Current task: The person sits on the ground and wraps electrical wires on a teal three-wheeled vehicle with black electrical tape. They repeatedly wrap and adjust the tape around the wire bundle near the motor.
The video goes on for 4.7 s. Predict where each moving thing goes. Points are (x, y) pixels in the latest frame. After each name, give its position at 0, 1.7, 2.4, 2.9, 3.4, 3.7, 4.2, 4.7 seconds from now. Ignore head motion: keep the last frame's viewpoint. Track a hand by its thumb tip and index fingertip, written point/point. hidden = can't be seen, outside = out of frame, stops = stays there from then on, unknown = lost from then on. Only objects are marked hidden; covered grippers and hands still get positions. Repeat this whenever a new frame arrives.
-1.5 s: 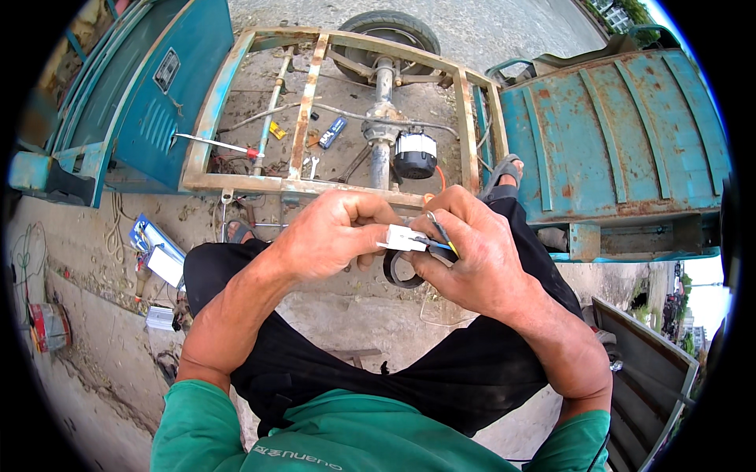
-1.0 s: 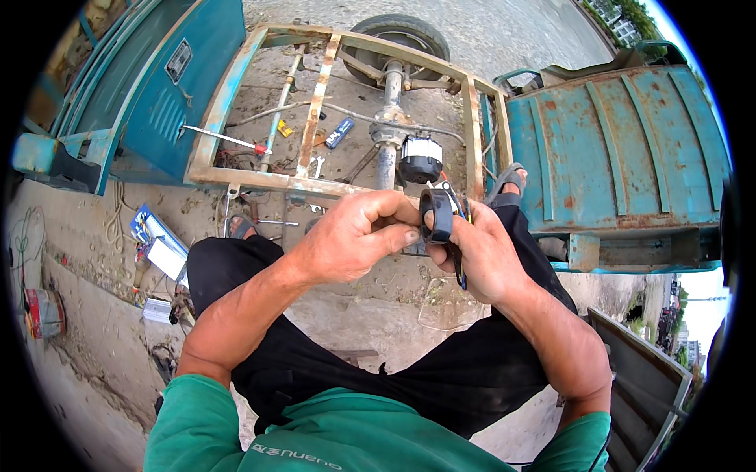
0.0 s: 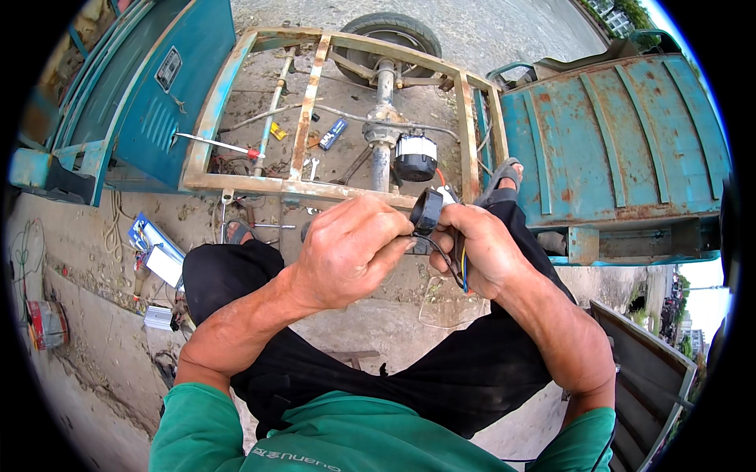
black electrical tape roll: (426, 210) (431, 267) (433, 213) (414, 253) (407, 256) (404, 256) (449, 222) (433, 223)
wire bundle with white connector: (456, 240) (473, 243) (460, 228) (436, 241) (472, 226) (462, 247) (478, 218) (456, 228)
right hand: (439, 208)/(444, 226) (430, 256)/(431, 239) (434, 212)/(424, 225) (417, 254)/(418, 260) (440, 233)/(429, 225) (437, 259)/(427, 229) (449, 211)/(449, 220) (426, 237)/(427, 239)

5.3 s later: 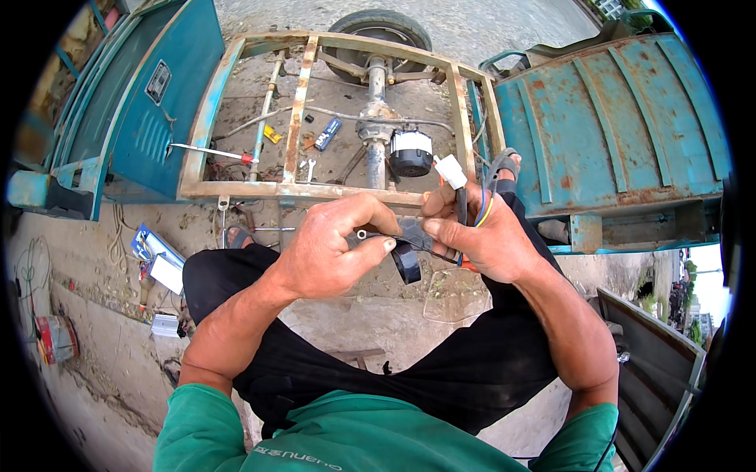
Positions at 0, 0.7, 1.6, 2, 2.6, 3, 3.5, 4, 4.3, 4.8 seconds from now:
black electrical tape roll: (406, 262) (443, 214) (402, 273) (402, 267) (432, 215) (421, 222) (391, 261) (415, 242) (427, 210) (408, 247)
wire bundle with white connector: (464, 214) (476, 209) (434, 237) (461, 217) (463, 206) (442, 221) (456, 209) (454, 216) (458, 204) (432, 228)
left hand: (384, 243)/(387, 231) (386, 240)/(386, 227) (389, 258)/(402, 249) (387, 238)/(388, 230) (387, 234)/(387, 226) (385, 240)/(395, 226) (381, 236)/(387, 226) (386, 231)/(387, 227) (380, 235)/(383, 224) (383, 249)/(397, 238)
right hand: (428, 228)/(428, 220) (437, 204)/(435, 214) (418, 262)/(415, 254) (425, 244)/(422, 220) (427, 214)/(428, 222) (416, 236)/(415, 243) (424, 235)/(426, 225) (415, 235)/(429, 224) (429, 212)/(430, 223) (415, 256)/(411, 245)

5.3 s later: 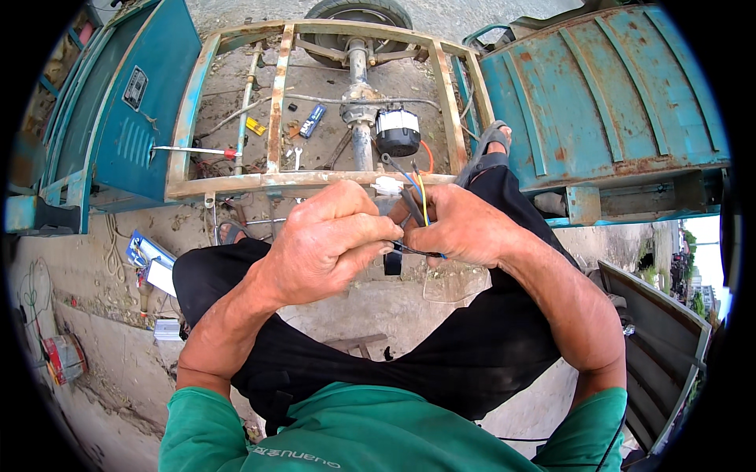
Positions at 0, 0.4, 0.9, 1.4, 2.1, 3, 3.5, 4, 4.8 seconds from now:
black electrical tape roll: (392, 262) (391, 250) (413, 217) (402, 192) (372, 233) (399, 199) (396, 247) (383, 243) (415, 191)
wire bundle with white connector: (416, 212) (438, 195) (444, 184) (426, 189) (422, 200) (414, 193) (412, 194) (422, 191) (437, 170)
left hand: (373, 243)/(394, 226) (368, 220)/(376, 215) (373, 216)/(382, 217) (367, 221)/(378, 201) (357, 208)/(367, 203) (362, 225)/(376, 209) (366, 233)/(392, 220) (365, 221)/(369, 213) (365, 222)/(366, 209)
right hand: (405, 243)/(399, 230) (407, 226)/(408, 207) (407, 205)/(412, 199) (406, 207)/(416, 216) (399, 233)/(400, 207) (404, 213)/(412, 214) (403, 223)/(414, 220) (407, 232)/(412, 210) (407, 194)/(412, 193)

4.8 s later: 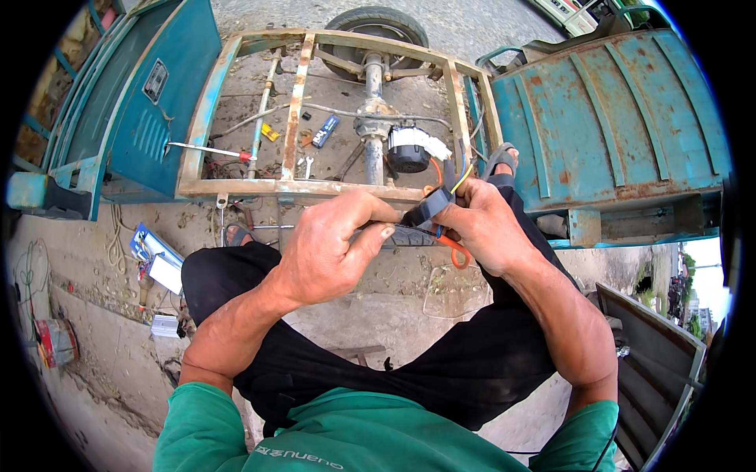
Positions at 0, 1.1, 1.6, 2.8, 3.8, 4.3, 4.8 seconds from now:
black electrical tape roll: (430, 208) (398, 256) (397, 262) (429, 211) (413, 213) (420, 266) (431, 237)
wire bundle with white connector: (452, 189) (424, 200) (424, 207) (440, 186) (431, 189) (423, 207) (440, 194)
left hand: (383, 234)/(386, 221) (381, 227)/(386, 218) (394, 243)/(395, 226) (398, 235)/(393, 224) (399, 230)/(389, 224) (398, 243)/(391, 233) (405, 232)/(401, 232)
right hand: (424, 209)/(426, 209) (409, 230)/(406, 230) (410, 244)/(413, 237) (422, 211)/(429, 205) (416, 232)/(416, 207) (420, 251)/(418, 237) (424, 230)/(422, 223)

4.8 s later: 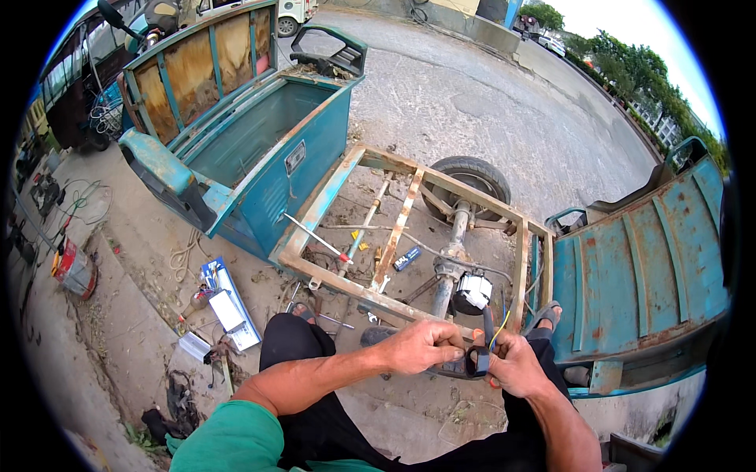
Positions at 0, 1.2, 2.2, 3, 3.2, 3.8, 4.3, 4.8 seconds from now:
black electrical tape roll: (477, 361) (463, 346) (480, 344) (456, 320) (457, 320) (462, 407) (487, 400) (490, 381)
wire bundle with white connector: (491, 333) (483, 323) (507, 323) (480, 316) (481, 312) (491, 354) (523, 355) (530, 370)
left hand: (461, 353)/(457, 353) (446, 347)/(447, 342) (446, 350)/(449, 344) (454, 340)/(444, 335) (455, 331)/(442, 334) (446, 401)/(461, 390) (468, 392)/(493, 386) (488, 373)/(483, 372)
right hand: (474, 355)/(474, 350) (474, 348)/(474, 332) (477, 342)/(482, 344) (464, 331)/(466, 335) (468, 332)/(476, 334) (481, 384)/(480, 369) (517, 378)/(507, 370) (504, 405)/(510, 384)

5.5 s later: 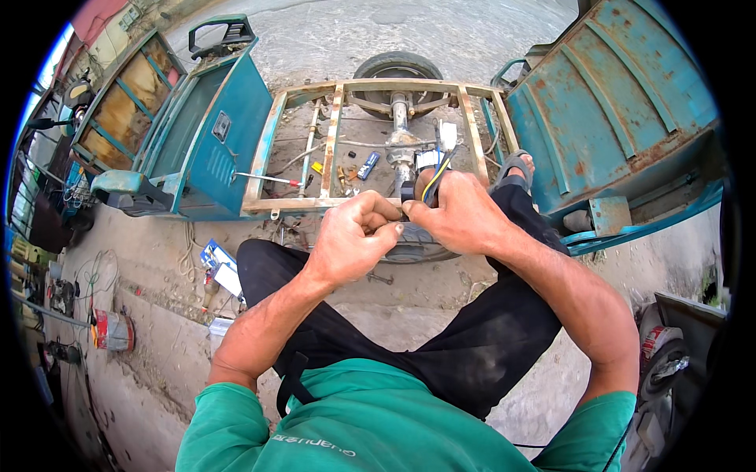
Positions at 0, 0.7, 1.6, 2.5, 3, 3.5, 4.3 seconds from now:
black electrical tape roll: (408, 192) (406, 258) (396, 216) (406, 197) (409, 204) (406, 242) (405, 246)
wire bundle with white connector: (432, 183) (426, 204) (428, 186) (427, 186) (423, 190) (409, 199) (415, 194)
left hand: (396, 230)/(392, 221) (392, 243)/(389, 242) (381, 234)/(395, 226) (399, 215)/(399, 227) (400, 224)/(386, 239) (399, 222)/(389, 238) (388, 223)/(387, 244)
right hand: (414, 209)/(433, 208) (411, 237)/(408, 227) (403, 212)/(438, 220) (415, 190)/(436, 213) (414, 209)/(435, 212) (407, 238)/(420, 217) (409, 237)/(415, 222)

